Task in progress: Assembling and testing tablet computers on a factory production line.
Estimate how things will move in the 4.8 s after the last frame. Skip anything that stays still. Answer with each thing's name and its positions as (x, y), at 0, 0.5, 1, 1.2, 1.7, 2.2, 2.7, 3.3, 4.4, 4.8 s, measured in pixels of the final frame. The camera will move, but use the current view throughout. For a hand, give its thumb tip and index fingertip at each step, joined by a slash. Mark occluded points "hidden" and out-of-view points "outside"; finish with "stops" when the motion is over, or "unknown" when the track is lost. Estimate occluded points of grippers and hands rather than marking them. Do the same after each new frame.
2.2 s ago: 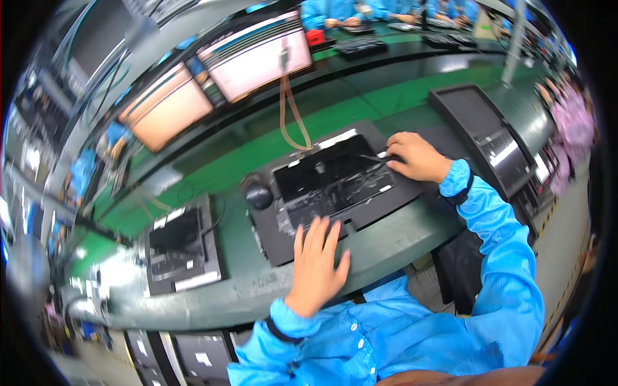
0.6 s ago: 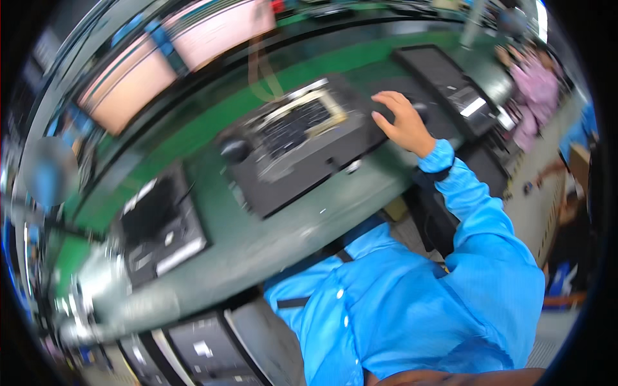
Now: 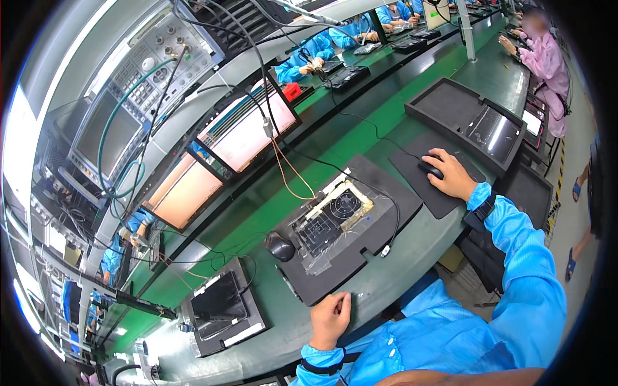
film-wrapped tablet: (494, 133) (494, 133) (494, 133) (501, 130) (500, 113) (377, 271) (291, 320) (287, 313) (349, 212) (340, 219)
black USB cable with white plug: (386, 250) (386, 250) (386, 250) (386, 250) (386, 250) (376, 257) (365, 265) (334, 305) (393, 168) (382, 188)
left hand: (348, 295)/(346, 295) (345, 296)/(342, 294) (333, 295)/(332, 295) (339, 293)/(337, 294) (342, 292)/(338, 291) (414, 301)/(398, 280) (279, 340)/(280, 330) (275, 337)/(277, 325) (332, 262)/(305, 244) (338, 263)/(310, 239)
right hand: (432, 177)/(426, 158) (431, 177)/(424, 162) (437, 159)/(439, 140) (465, 146)/(466, 127) (467, 107)/(476, 103) (342, 208)/(346, 206) (371, 272)/(362, 261) (343, 310)/(339, 301) (384, 178)/(378, 184) (380, 206)/(380, 183)

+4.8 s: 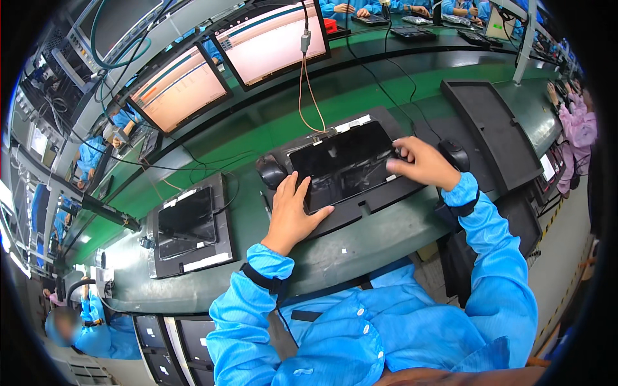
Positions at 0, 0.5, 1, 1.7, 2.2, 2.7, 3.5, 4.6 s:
film-wrapped tablet: hidden hidden hidden outside (228, 385) (228, 385) (228, 385) outside
black marker pen: (266, 205) (266, 205) (266, 205) (238, 282) (219, 341) (220, 332) outside (204, 322)
left hand: (328, 211)/(306, 177) (328, 205)/(311, 177) (329, 212)/(310, 185) (256, 385)/outside outside outside outside outside
right hand: (391, 167)/(397, 145) (392, 179)/(391, 156) (377, 180)/(375, 165) (277, 206)/(261, 195) (228, 343)/(225, 335) (221, 338)/(225, 337) outside (208, 327)/(199, 319)

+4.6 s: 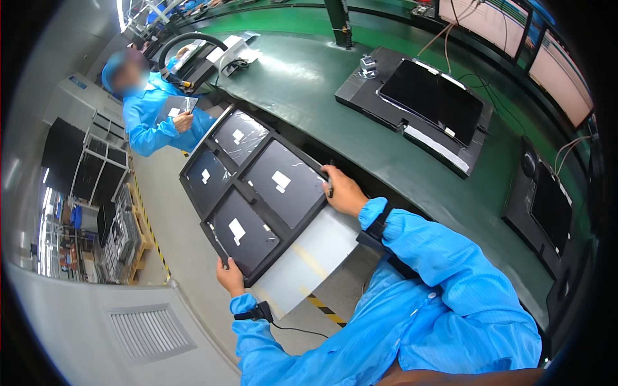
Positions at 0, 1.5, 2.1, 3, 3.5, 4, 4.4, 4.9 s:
film-wrapped tablet: (240, 230) (210, 171) stops
black foam tray: (265, 206) (227, 151) stops
black foam tray: hidden hidden (353, 250) (336, 258) (264, 203) (287, 224) (296, 235) (357, 240)
black marker pen: (330, 179) (467, 186) stops
left hand: (229, 258)/(219, 256) (285, 228)/(268, 216) (214, 252)/(215, 245) (266, 256)/(257, 243) (211, 229)/(193, 234) (231, 260)/(230, 257) (231, 267)/(230, 267) (341, 174)/(332, 138)

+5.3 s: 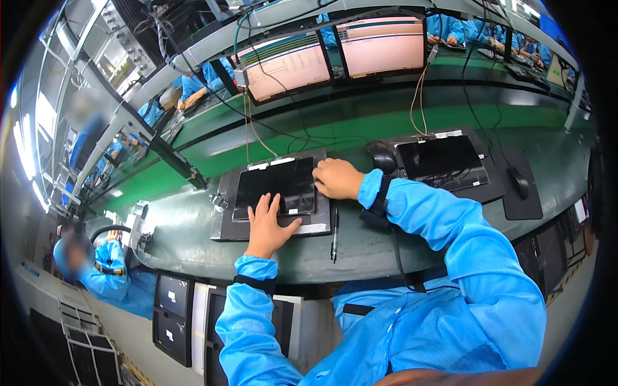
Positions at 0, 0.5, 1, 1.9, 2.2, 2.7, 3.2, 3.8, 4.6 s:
film-wrapped tablet: (275, 189) (206, 290) (247, 328) (252, 337) (252, 332) (245, 323) (238, 322) stops
black USB cable: (320, 181) (339, 205) stops
left hand: (295, 223)/(276, 195) (192, 311)/(187, 302) (230, 341)/(233, 340) (241, 349)/(220, 344) (286, 375)/(277, 361) (289, 330)/(276, 321) (282, 331)/(265, 322) (350, 301)/(353, 289) (420, 256)/(421, 252)
right hand: (318, 183)/(321, 178) (370, 152)/(367, 127) (368, 166)/(368, 144) (365, 166)/(364, 146) (370, 155)/(370, 130) (370, 156)/(371, 134) (370, 171)/(373, 144) (536, 242)/(539, 240) (535, 265)/(541, 267)

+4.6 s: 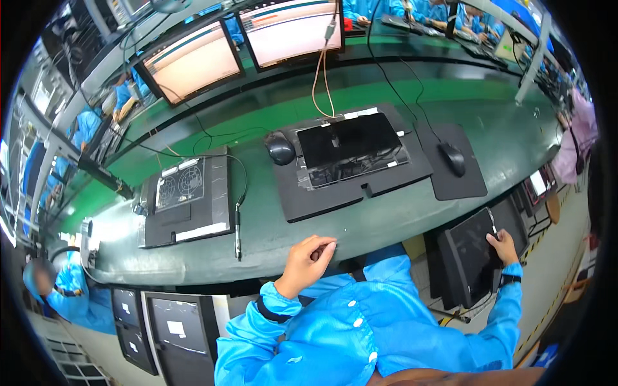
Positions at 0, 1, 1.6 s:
film-wrapped tablet: (477, 249) (178, 266) (183, 252)
black USB cable: (240, 200) (244, 201) (210, 243)
left hand: (332, 246)/(333, 242) (182, 287)/(181, 279) (186, 276)/(184, 264)
right hand: (488, 235)/(497, 237) (248, 204)/(246, 197) (221, 251)/(215, 240)

